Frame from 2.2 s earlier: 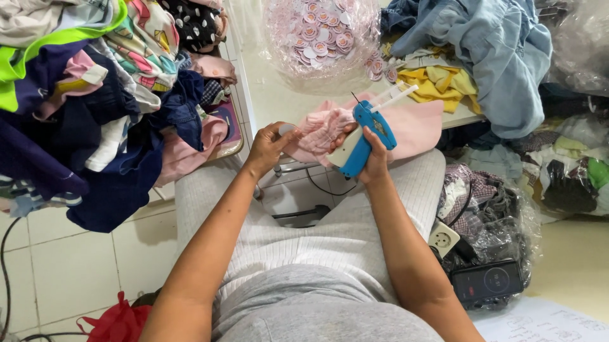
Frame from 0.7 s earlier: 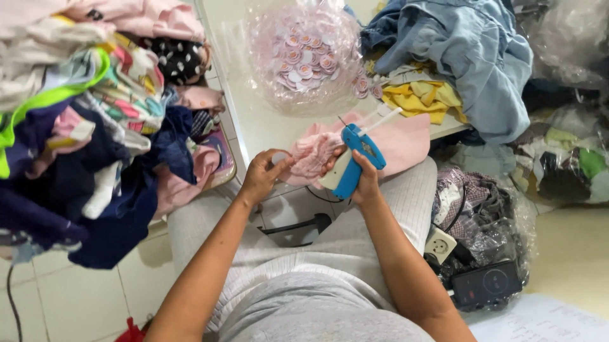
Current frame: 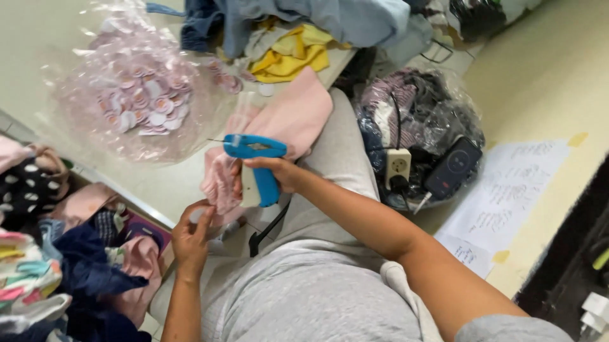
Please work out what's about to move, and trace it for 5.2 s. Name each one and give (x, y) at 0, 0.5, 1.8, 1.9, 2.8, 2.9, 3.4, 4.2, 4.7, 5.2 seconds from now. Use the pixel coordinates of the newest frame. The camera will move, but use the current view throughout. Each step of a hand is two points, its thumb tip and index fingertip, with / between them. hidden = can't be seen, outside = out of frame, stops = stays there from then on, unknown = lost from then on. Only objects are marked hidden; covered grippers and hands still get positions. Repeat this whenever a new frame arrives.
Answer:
blue tagging gun: (257, 161) (282, 163) outside outside (305, 56) (309, 58) stops
pink garment with elastic waistband: (271, 133) (320, 107) outside hidden outside outside outside stops
round paper tag: (198, 216) (212, 214) hidden hidden hidden hidden hidden (157, 5) stops
dark blue denim garment: (200, 27) (200, 27) (200, 27) (200, 27) (200, 27) (200, 27) (200, 27) (193, 7) (194, 17) (194, 17)
left hand: (210, 211)/(212, 209) (228, 211)/(230, 207) (194, 139)/(217, 131) outside (164, 18)/(174, 21) (162, 26)/(166, 22) (167, 48)/(175, 48) (208, 52)/(202, 31) (211, 94)/(213, 81) (231, 82)/(227, 63)
right hand: (243, 163)/(232, 173) (265, 175)/(256, 179) outside outside (284, 66)/(268, 68) (294, 64)/(287, 69) (294, 65)/(289, 74) (292, 64)/(289, 73) (296, 59)/(292, 67) (296, 57)/(290, 67)

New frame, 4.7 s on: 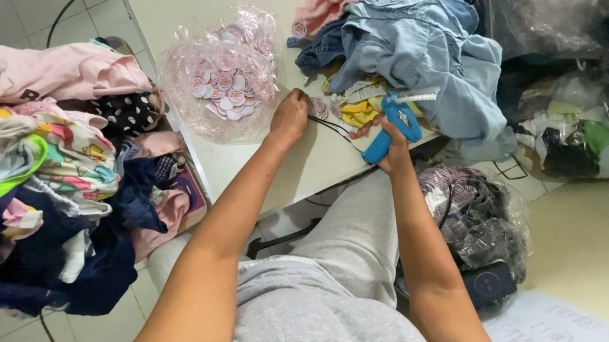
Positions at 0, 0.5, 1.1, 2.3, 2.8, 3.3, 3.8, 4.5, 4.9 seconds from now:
blue tagging gun: (395, 125) (394, 126) (394, 126) (393, 124) (394, 124) (393, 124) (391, 128) (302, 195) (300, 200)
left hand: (299, 109)/(305, 101) (320, 109)/(325, 93) (314, 109)/(319, 97) (320, 117)/(317, 116) (314, 113)/(312, 102) (300, 137)/(299, 119) (280, 199)/(281, 186) stops
right hand: (383, 118)/(376, 123) (384, 117)/(375, 122) (384, 120)/(375, 125) (384, 119)/(374, 124) (384, 118)/(374, 123) (384, 118)/(375, 122) (383, 120)/(371, 125) (301, 186)/(286, 191) (297, 187)/(283, 191)

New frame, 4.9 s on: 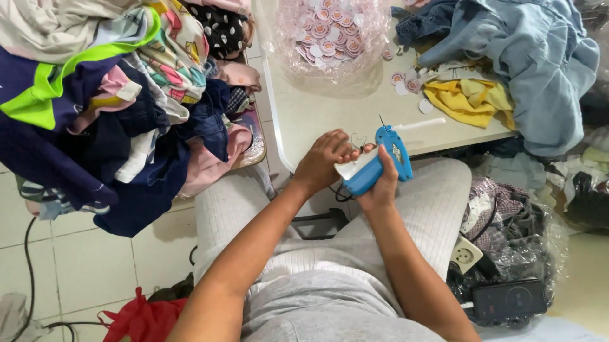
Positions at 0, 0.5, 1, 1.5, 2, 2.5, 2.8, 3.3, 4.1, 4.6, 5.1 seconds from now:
blue tagging gun: (383, 160) (389, 156) (391, 161) (349, 146) (313, 183) (401, 166) (396, 153) (394, 155) (388, 155) stops
small off-white and pale pink garment: (52, 27) (52, 27) (28, 24) outside (240, 220) (335, 129) (339, 129) (344, 137) (339, 133) stops
left hand: (347, 160)/(348, 150) (343, 149)/(345, 145) (137, 3)/outside outside (212, 190)/(225, 191) (334, 158)/(339, 143) (344, 163)/(351, 149) (346, 149)/(351, 131) (347, 160)/(344, 157) stops
right hand: (382, 146)/(366, 148) (386, 145)/(370, 147) (383, 152)/(370, 156) (340, 140)/(323, 142) (292, 194)/(285, 182) (374, 157)/(380, 155) (368, 155)/(375, 150) (364, 155)/(365, 141) (351, 158)/(361, 152) (350, 158)/(360, 151) (347, 156)/(354, 144)

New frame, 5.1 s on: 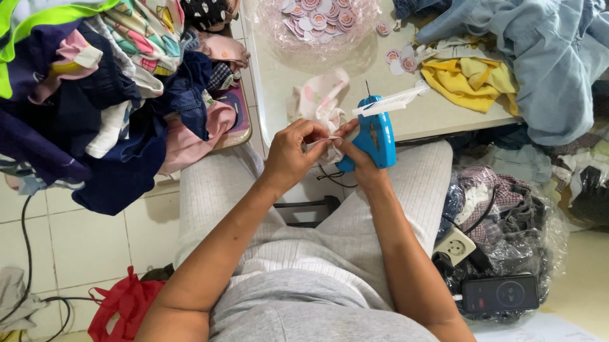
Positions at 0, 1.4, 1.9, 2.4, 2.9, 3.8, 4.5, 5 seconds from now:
blue tagging gun: (371, 135) (379, 132) (382, 134) (364, 155) (365, 151) (352, 146) (448, 121) (433, 87)
small off-white and pale pink garment: (321, 109) (321, 119) (317, 143) (309, 144) (313, 137) (317, 136) (351, 145) (356, 123)
left hand: (332, 142)/(329, 137) (316, 144)/(309, 138) (312, 130)/(310, 123) (298, 107)/(295, 101) (303, 106)/(307, 118) (307, 113)/(308, 108) (330, 132)/(336, 136) (331, 110)/(335, 117)
right hand: (331, 135)/(339, 123) (347, 133)/(351, 114) (343, 141)/(357, 129) (339, 178)/(342, 155) (343, 170)/(344, 159) (313, 163)/(326, 146) (404, 124)/(417, 115) (392, 100)/(401, 92)

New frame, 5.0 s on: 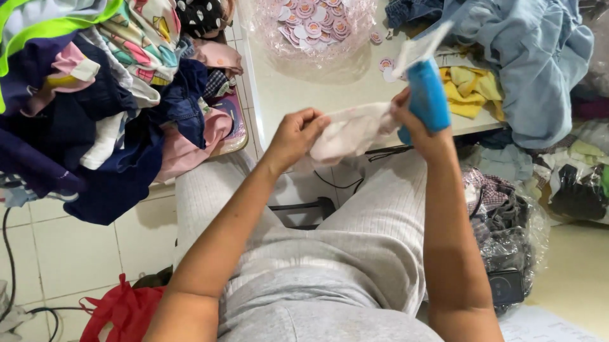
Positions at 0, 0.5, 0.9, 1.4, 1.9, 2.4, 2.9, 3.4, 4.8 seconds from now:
blue tagging gun: (426, 98) (417, 136) (390, 130) (392, 128) (392, 126) (391, 129) (392, 135) (393, 132) (387, 154)
small off-white and pale pink garment: (352, 131) (343, 140) (333, 146) (338, 149) stops
round paper tag: hidden hidden hidden hidden hidden (335, 31) (322, 52) hidden (315, 94)
left hand: (328, 119)/(332, 126) (322, 133)/(324, 138) (323, 135)/(323, 135) (314, 24)/(316, 15) (314, 51)/(318, 46) (339, 42)/(348, 14) (323, 51)/(324, 42) (317, 32)/(315, 7) (312, 98)/(311, 82)
right hand: (387, 109)/(395, 101) (402, 132)/(398, 128) (375, 124)/(368, 122) (376, 124)/(365, 123) (374, 122)/(367, 121) (374, 125)/(365, 123) (373, 130)/(358, 127) (374, 130)/(365, 127) (365, 146)/(357, 145)

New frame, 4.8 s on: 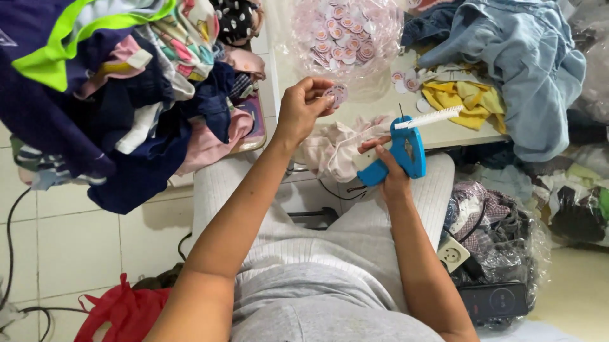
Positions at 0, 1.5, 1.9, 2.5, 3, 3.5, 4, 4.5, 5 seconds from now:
blue tagging gun: (400, 152) (395, 187) (384, 190) (382, 188) (399, 181) (398, 172) (385, 174) stops
small off-white and pale pink garment: (338, 147) (338, 147) (338, 147) (338, 147) (338, 147) (362, 145) (355, 141) stops
round paper tag: (336, 94) (362, 119) (364, 135) (368, 142) hidden hidden hidden hidden hidden
left hand: (333, 98)/(332, 84) (351, 126)/(358, 106) (355, 135)/(370, 123) (359, 142)/(368, 122) (365, 148)/(375, 131) (350, 148)/(352, 139) (338, 138)/(351, 127) (343, 138)/(360, 126) (343, 139)/(360, 126)
right hand: (379, 144)/(371, 144) (371, 188)/(366, 182) (358, 192)/(354, 187) (356, 191)/(353, 186) (380, 182)/(372, 176) (381, 170)/(374, 168) (363, 175)/(359, 174) (359, 178)/(356, 176) (359, 178)/(356, 176)

